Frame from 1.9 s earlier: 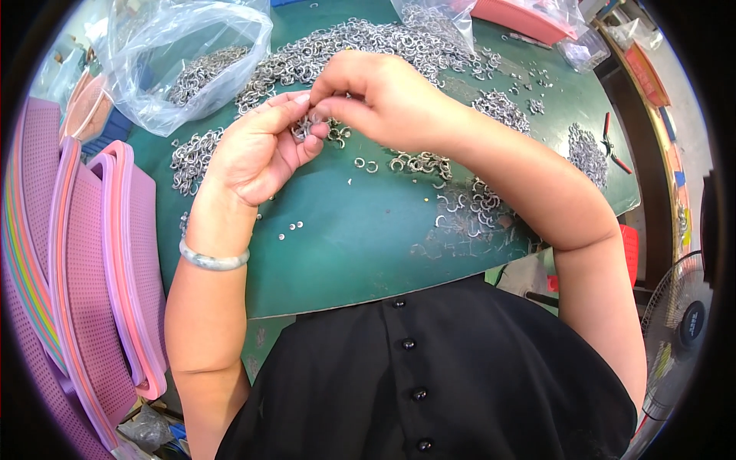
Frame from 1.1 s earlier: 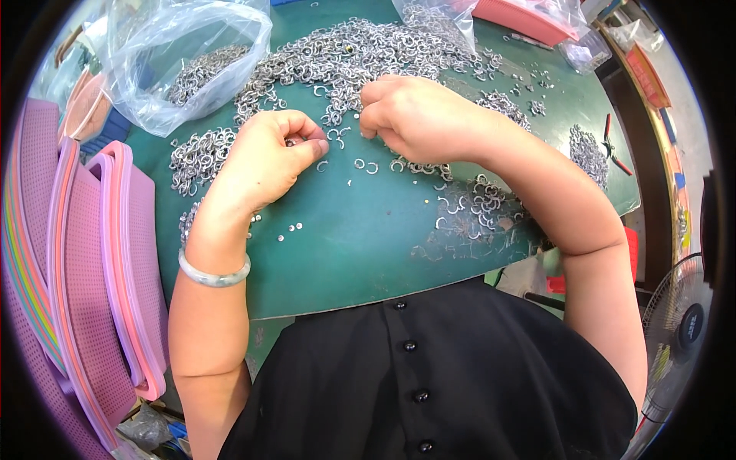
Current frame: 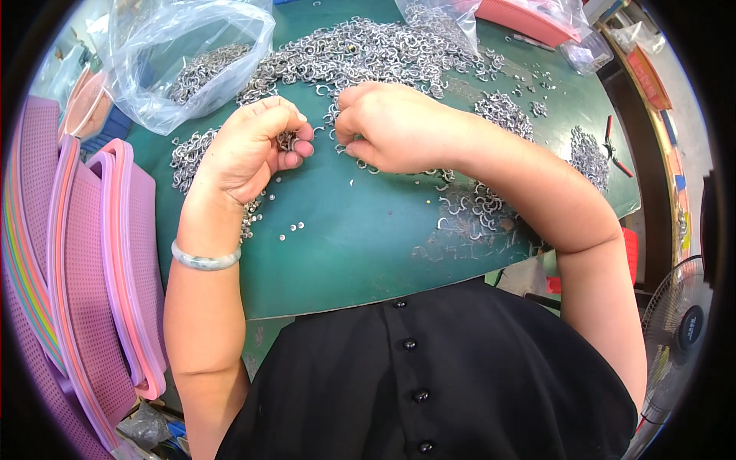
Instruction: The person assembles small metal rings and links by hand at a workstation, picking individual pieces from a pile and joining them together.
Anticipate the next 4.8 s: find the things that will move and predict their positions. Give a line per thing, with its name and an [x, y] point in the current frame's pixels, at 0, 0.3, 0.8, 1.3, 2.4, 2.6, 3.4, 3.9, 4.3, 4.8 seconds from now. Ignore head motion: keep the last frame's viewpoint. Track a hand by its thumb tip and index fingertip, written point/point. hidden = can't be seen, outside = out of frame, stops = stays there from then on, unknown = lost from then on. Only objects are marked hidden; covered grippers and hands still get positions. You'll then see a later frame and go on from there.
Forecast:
bunch of small open metal rings: [286, 140] [289, 138] [313, 138] [194, 76] hidden hidden hidden hidden hidden hidden
left hand: [302, 116]/[300, 123] [299, 113]/[298, 114] [300, 94]/[329, 105] [195, 55]/[211, 47] [368, 191]/[391, 178] [364, 186]/[385, 176] [361, 196]/[391, 182] [375, 199]/[412, 186] [378, 193]/[422, 178] [373, 195]/[413, 187]
right hand: [358, 144]/[354, 141] [351, 144]/[355, 140] [331, 123]/[334, 119] [432, 147]/[423, 135] [434, 173]/[422, 164] [436, 173]/[428, 168] [441, 167]/[443, 161] [446, 177]/[436, 168] [468, 175]/[455, 168] [459, 169]/[458, 162]

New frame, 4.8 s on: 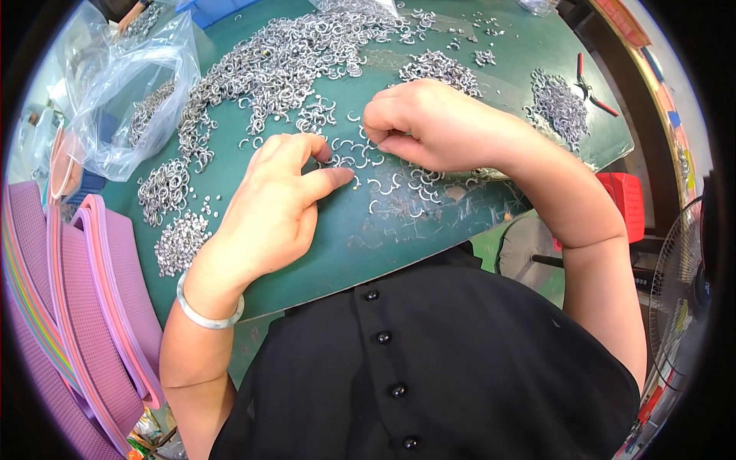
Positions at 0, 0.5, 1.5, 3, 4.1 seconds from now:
bunch of small open metal rings: hidden hidden [294, 164] [298, 173] [313, 183]
left hand: [301, 193]/[341, 175] [298, 186]/[333, 167] [267, 118]/[309, 126] [279, 128]/[315, 135] [313, 136]/[331, 149]
right hand: [390, 145]/[387, 138] [396, 139]/[392, 132] [377, 179]/[365, 175] [382, 150]/[376, 146] [373, 131]/[365, 127]

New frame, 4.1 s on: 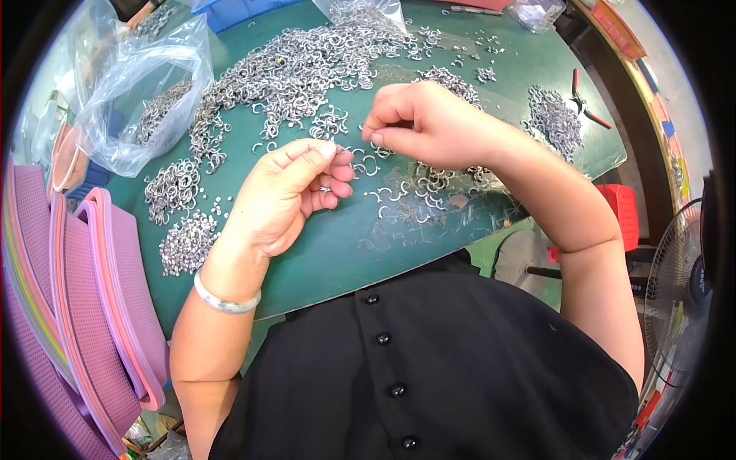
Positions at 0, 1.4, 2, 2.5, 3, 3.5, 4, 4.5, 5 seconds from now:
bunch of small open metal rings: [324, 189] [304, 173] [295, 166] [289, 160] hidden hidden hidden [295, 178] [301, 170]
left hand: [326, 143]/[341, 157] [294, 141]/[300, 143] [280, 138]/[286, 139] [277, 140]/[287, 130] [325, 187]/[329, 175] [334, 185]/[331, 181] [331, 174]/[329, 176] [303, 145]/[307, 148] [301, 144]/[321, 139]
right hand: [381, 141]/[373, 137] [419, 175]/[404, 174] [411, 210]/[391, 203] [408, 213]/[412, 205] [404, 208]/[402, 205] [421, 213]/[415, 210] [378, 172]/[386, 169] [371, 170]/[382, 166] [368, 160]/[370, 155]

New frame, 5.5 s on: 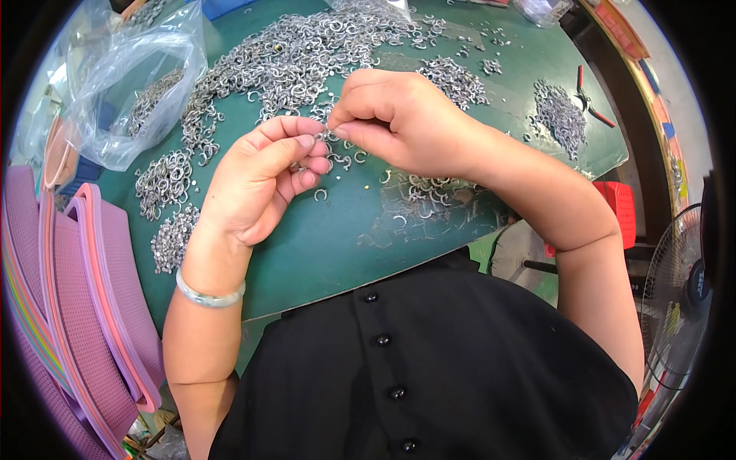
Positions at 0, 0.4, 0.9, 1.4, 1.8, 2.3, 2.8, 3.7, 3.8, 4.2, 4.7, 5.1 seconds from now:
bunch of small open metal rings: [298, 166] [291, 153] [290, 154] [296, 156] [285, 151] [283, 150] [282, 150] [281, 150] [281, 150] [289, 162] [289, 165] [306, 167]
left hand: [306, 135]/[318, 128] [280, 135]/[297, 127] [280, 143]/[299, 126] [283, 119]/[314, 126] [271, 115]/[301, 119] [269, 115]/[298, 119] unknown
right hand: [350, 136]/[346, 131] [364, 159]/[363, 157] [361, 160]/[362, 158] [345, 140]/[339, 133] [368, 158]/[366, 157] [375, 157]/[354, 162] [371, 144]/[352, 148] [390, 171]/[362, 178] [403, 185]/[371, 188] [403, 125]/[389, 127] [372, 134]/[368, 135] [361, 134]/[354, 129]

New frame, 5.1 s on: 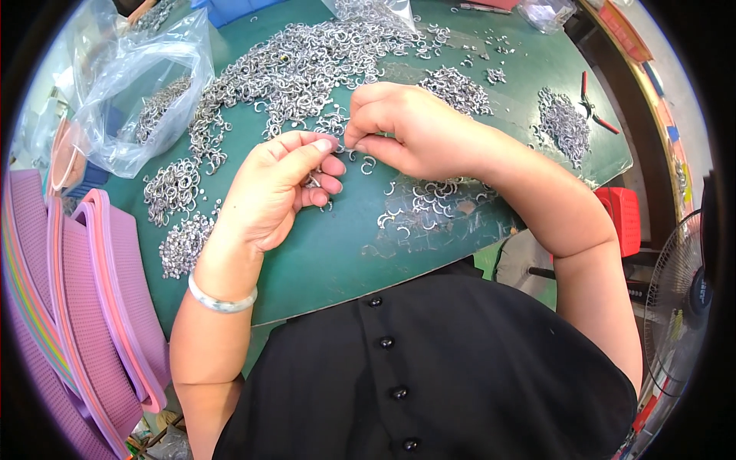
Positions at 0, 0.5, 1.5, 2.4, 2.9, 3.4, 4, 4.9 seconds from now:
bunch of small open metal rings: [312, 178] [310, 181] [303, 167] [314, 174] [308, 168] [308, 176] [314, 181] [344, 172]
left hand: [322, 141]/[334, 145] [327, 142]/[331, 150] [301, 146]/[315, 140] [321, 139]/[326, 144] [309, 148]/[319, 138] [318, 146]/[325, 147] [331, 146]/[339, 151] [365, 138]/[370, 144]
right hand: [366, 145]/[359, 140] [367, 143]/[358, 138] [365, 146]/[365, 142] [359, 141]/[355, 137] [385, 154]/[374, 150] [410, 181]/[399, 172] [423, 158]/[418, 152] [405, 149]/[402, 144]

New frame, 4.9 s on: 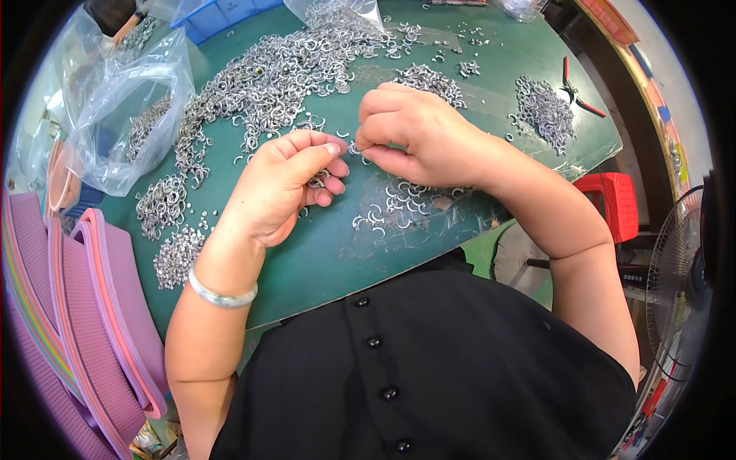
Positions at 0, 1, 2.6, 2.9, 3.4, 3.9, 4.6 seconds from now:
left hand: [334, 143]/[341, 149] [318, 151]/[333, 141] [315, 134]/[328, 139] [317, 136]/[330, 142] [325, 143]/[331, 151] [315, 141]/[327, 146] [316, 140]/[331, 137]
right hand: [376, 150]/[372, 145] [390, 143]/[389, 140] [374, 150]/[373, 147] [370, 152]/[368, 147] [358, 131]/[355, 124] [354, 144]/[351, 137] [346, 138]/[344, 133]

